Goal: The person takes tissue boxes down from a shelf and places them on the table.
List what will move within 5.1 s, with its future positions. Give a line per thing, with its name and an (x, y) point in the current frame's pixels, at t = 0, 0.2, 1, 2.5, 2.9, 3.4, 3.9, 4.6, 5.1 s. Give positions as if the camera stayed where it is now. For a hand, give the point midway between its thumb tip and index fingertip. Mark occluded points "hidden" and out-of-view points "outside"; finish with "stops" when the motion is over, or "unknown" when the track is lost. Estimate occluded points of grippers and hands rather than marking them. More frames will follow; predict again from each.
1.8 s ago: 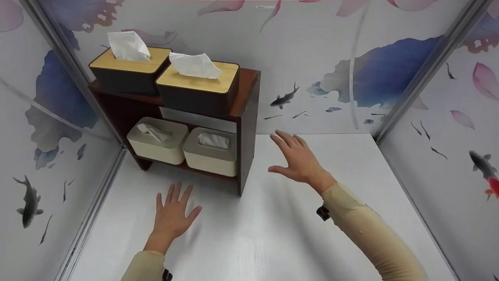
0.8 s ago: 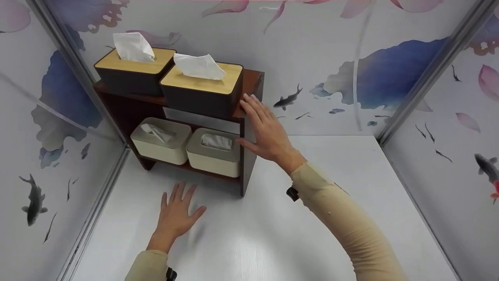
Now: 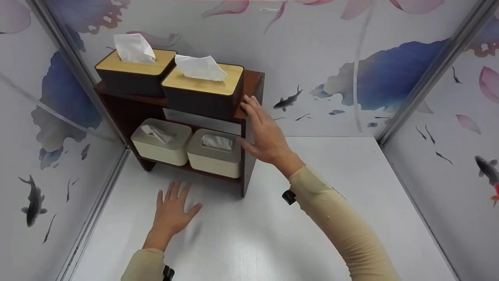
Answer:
brown wooden shelf: (186, 126) (187, 126) (195, 122) (208, 119) (211, 119) (219, 119) (235, 119) (252, 118) (256, 118)
left hand: (200, 194) (196, 190) (173, 161) (136, 113) unknown
right hand: (244, 122) (246, 121) (261, 116) (278, 111) (283, 110) (291, 110) (307, 109) (326, 109) (329, 109)

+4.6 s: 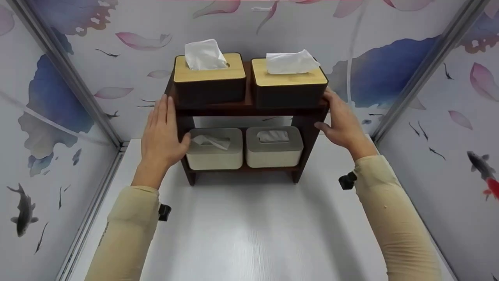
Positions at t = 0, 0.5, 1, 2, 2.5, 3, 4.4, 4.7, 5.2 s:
right hand: (320, 109) (323, 108) (324, 108) (337, 88) unknown

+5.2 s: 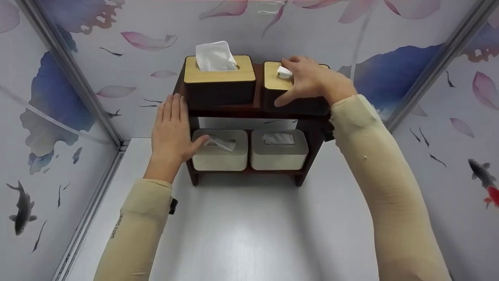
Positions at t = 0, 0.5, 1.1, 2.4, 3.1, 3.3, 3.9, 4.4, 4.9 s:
dark tissue box with bamboo lid: (299, 86) (302, 93) (308, 106) (320, 163) (329, 182) (332, 187) (344, 200) (353, 205) (357, 206)
right hand: (282, 84) (285, 91) (291, 103) (305, 162) (315, 181) (319, 186) (330, 198) (341, 202) (349, 203)

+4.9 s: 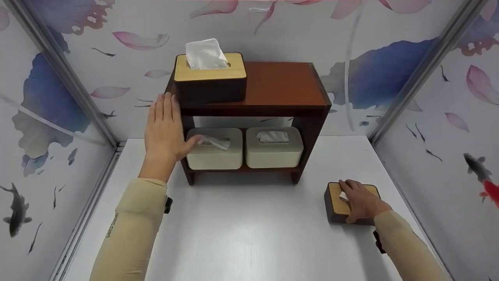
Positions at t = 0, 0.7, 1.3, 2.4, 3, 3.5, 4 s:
right hand: (345, 200) (349, 200) (341, 197) (293, 200) (268, 182) unknown

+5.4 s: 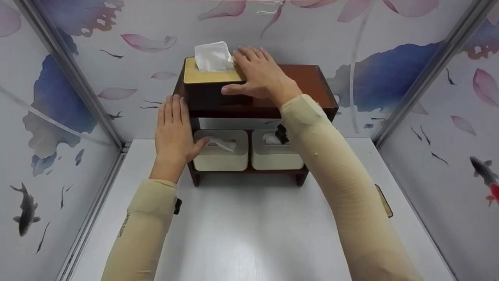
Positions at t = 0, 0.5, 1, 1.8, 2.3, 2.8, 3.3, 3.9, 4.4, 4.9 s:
dark tissue box with bamboo lid: (219, 80) (219, 80) (219, 81) (219, 83) (220, 85) (224, 91) (240, 98) (261, 114) (273, 134) (281, 148)
right hand: (233, 73) (220, 68) (219, 74) (220, 81) (220, 86) (225, 97) (237, 96) (259, 111) (272, 131) (278, 146)

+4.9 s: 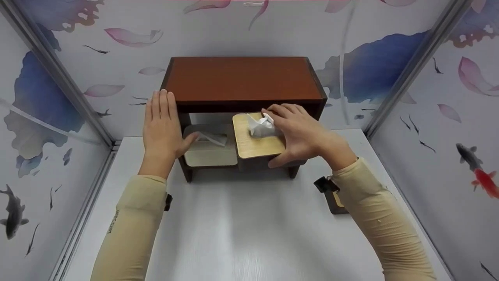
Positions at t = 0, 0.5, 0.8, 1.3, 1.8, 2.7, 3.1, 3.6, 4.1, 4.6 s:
dark tissue box with bamboo lid: (271, 140) (276, 156) (279, 163) (282, 176) (285, 187) (294, 197) (298, 197) stops
right hand: (268, 138) (275, 154) (278, 161) (281, 175) (284, 186) (294, 197) (297, 196) stops

